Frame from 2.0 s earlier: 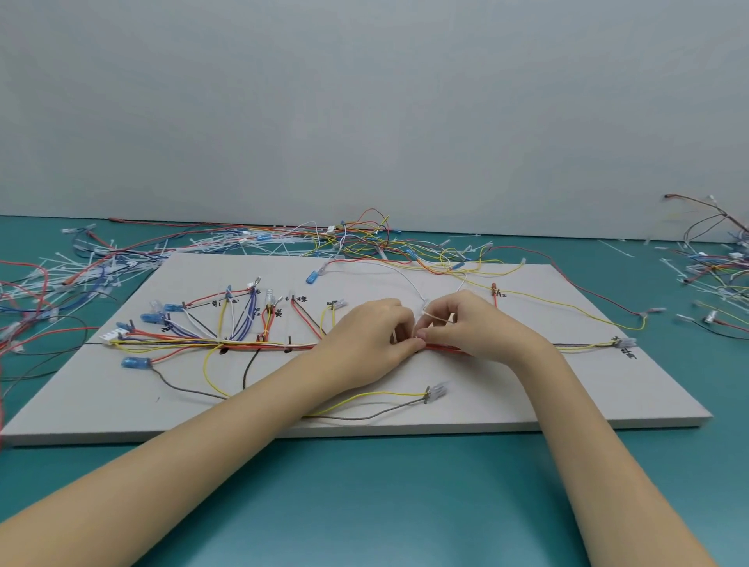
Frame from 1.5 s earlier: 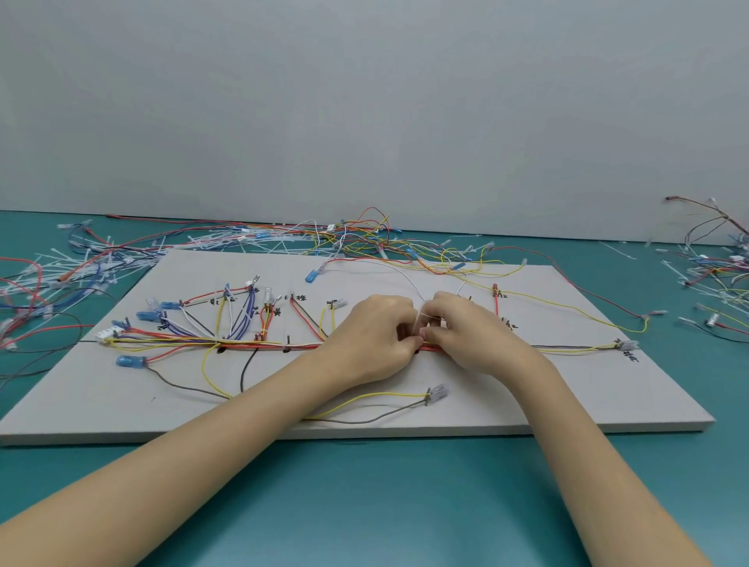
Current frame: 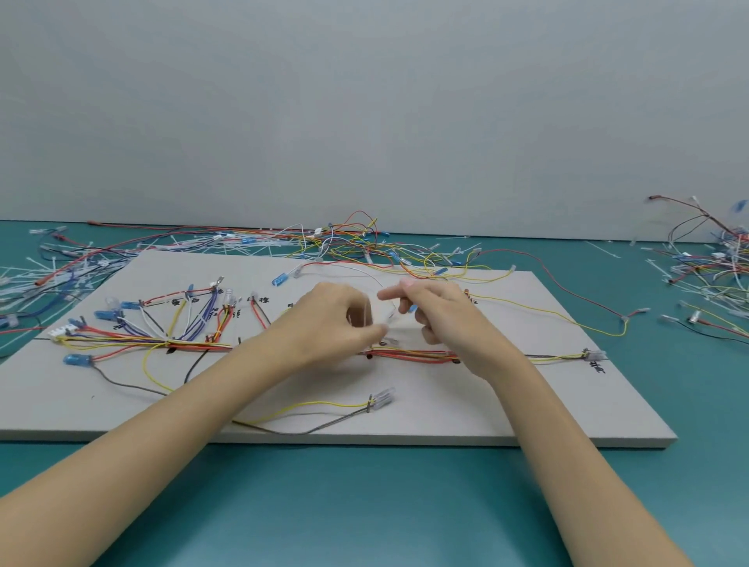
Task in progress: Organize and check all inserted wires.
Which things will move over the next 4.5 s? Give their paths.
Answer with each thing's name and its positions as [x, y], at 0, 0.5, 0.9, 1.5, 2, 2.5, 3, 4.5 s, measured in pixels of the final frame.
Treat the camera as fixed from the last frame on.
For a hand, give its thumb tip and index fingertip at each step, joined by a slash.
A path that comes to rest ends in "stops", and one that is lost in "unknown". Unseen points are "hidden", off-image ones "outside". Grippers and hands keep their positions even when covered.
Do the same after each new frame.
white zip tie: [392, 316] [426, 292] [423, 294] [426, 291] [423, 293] [426, 286] [433, 287] [430, 302]
left hand: [382, 323]/[368, 335] [435, 312]/[437, 312] [429, 315]/[428, 312] [428, 313]/[429, 315] [430, 316]/[429, 313] [422, 307]/[425, 314] [424, 310]/[424, 316] [432, 342]/[428, 339]
right hand: [400, 276]/[378, 298] [418, 259]/[389, 271] [413, 260]/[384, 273] [421, 257]/[397, 269] [417, 260]/[394, 263] [432, 254]/[408, 259] [442, 257]/[425, 262] [446, 284]/[436, 292]

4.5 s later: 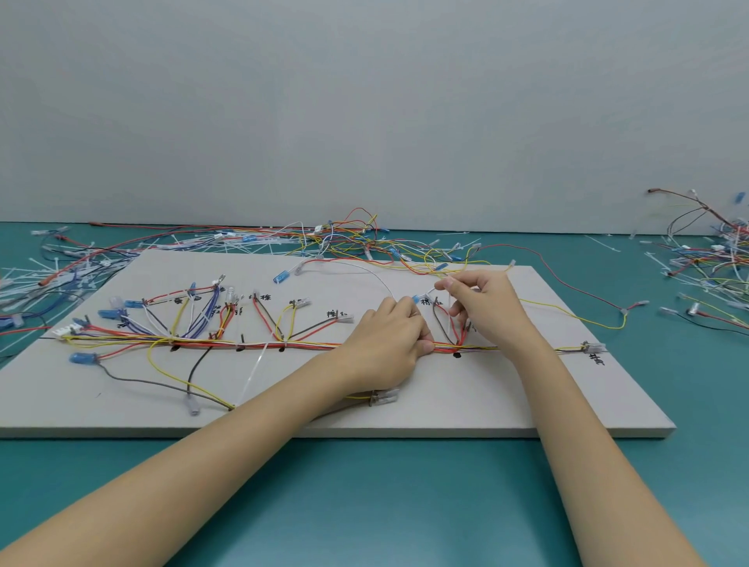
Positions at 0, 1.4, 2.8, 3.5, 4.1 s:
white zip tie: [431, 297] [443, 315] [463, 333] [461, 326] [458, 328]
left hand: [433, 337]/[429, 334] [476, 364]/[462, 355] [461, 323]/[464, 338] [465, 336]/[466, 342] [461, 329]/[461, 337]
right hand: [446, 279]/[437, 287] [439, 304]/[439, 312] [447, 311]/[449, 323] [439, 311]/[447, 329] [439, 312]/[449, 330]

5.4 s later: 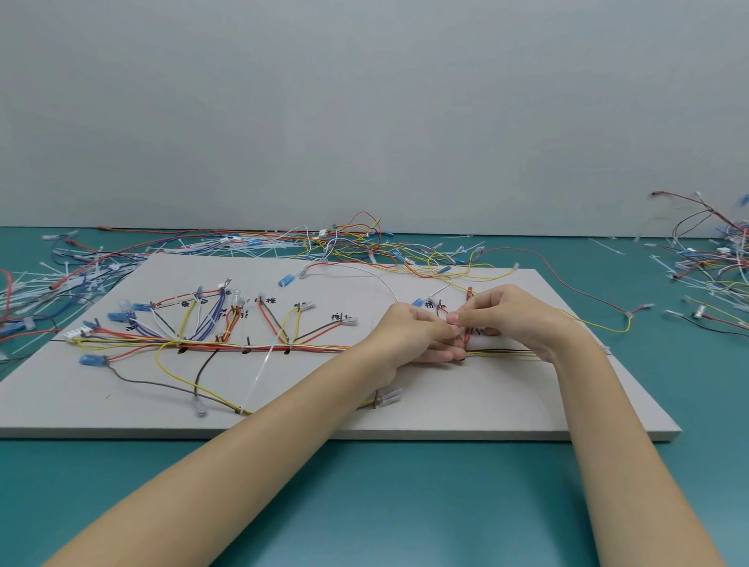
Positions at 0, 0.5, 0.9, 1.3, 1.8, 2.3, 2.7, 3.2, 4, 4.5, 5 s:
left hand: [459, 331]/[461, 339] [458, 331]/[460, 341] [463, 343]/[460, 337] [460, 341]/[441, 321] [458, 339]/[439, 319] [457, 337]/[440, 318] [449, 336]/[426, 316] [451, 329]/[435, 309] [458, 331]/[458, 335] stops

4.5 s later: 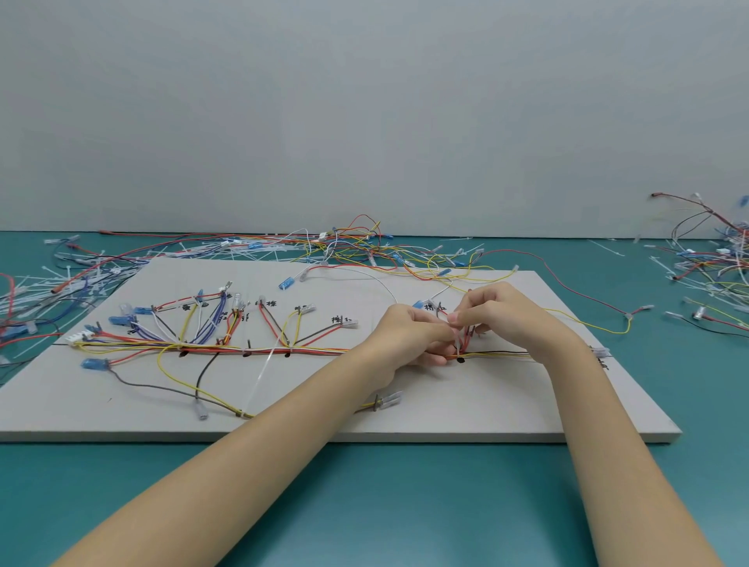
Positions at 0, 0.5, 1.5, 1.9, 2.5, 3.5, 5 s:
left hand: [457, 335]/[459, 336] [457, 334]/[459, 333] [457, 336]/[458, 328] [461, 342]/[460, 329] [458, 341]/[460, 336] [460, 344]/[461, 344] [458, 350]/[461, 351]
right hand: [444, 318]/[459, 330] [443, 319]/[456, 329] [447, 321]/[459, 331] [450, 318]/[458, 329] [449, 313]/[457, 321] [451, 296]/[459, 305] [437, 294]/[448, 317]

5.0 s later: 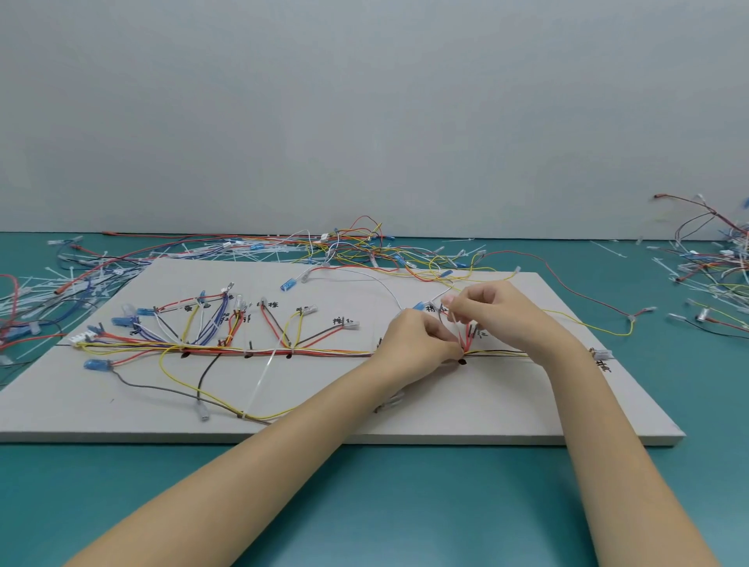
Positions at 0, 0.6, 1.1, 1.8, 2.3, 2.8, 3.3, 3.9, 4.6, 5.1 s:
loose wire strand with blue connectors: [359, 270] [359, 270] [359, 270] [359, 270] [351, 268] [361, 270] [365, 268] [319, 259] [307, 261] [316, 264]
left hand: [460, 352]/[463, 353] [465, 344]/[461, 352] [463, 344]/[464, 348] [399, 320]/[393, 321] [419, 303]/[425, 295] [415, 305]/[438, 297] [424, 295]/[428, 288] [363, 255]/[347, 256] [353, 264]/[348, 265] [382, 276]/[382, 283]
right hand: [439, 296]/[450, 319] [447, 300]/[453, 325] [443, 307]/[452, 330] [465, 318]/[474, 326] [463, 317]/[476, 323] [467, 317]/[474, 321] [469, 294]/[467, 286] [476, 286]/[474, 263] [476, 302]/[457, 289] [467, 295]/[455, 277]

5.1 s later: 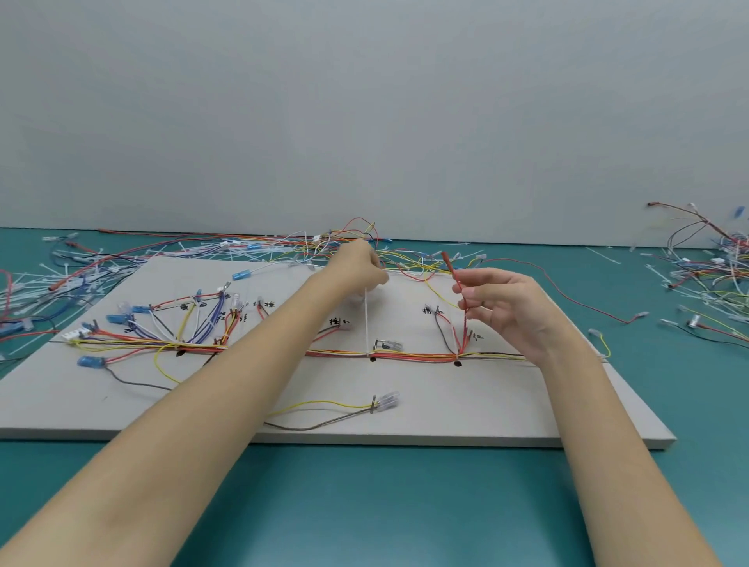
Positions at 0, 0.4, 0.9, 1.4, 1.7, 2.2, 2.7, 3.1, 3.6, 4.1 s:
multicolored wire harness: [312, 353] [275, 354] [297, 352] [301, 353] [296, 353] [291, 353] [303, 350] [312, 350] [309, 352] [284, 346]
left hand: [379, 278]/[379, 285] [438, 306]/[441, 307] [429, 302]/[436, 304] [420, 292]/[441, 291] [443, 280]/[456, 285] [441, 283]/[449, 279] [462, 360]/[449, 339] [467, 334]/[459, 335] [473, 344]/[460, 347] [447, 306]/[446, 303]
right hand: [463, 298]/[452, 279] [465, 291]/[461, 272] [482, 295]/[458, 282] [460, 327]/[464, 334] [462, 326]/[466, 334] [463, 322]/[469, 327] [476, 297]/[477, 298] [461, 274]/[466, 286] [525, 325]/[521, 343] [479, 251]/[476, 283]

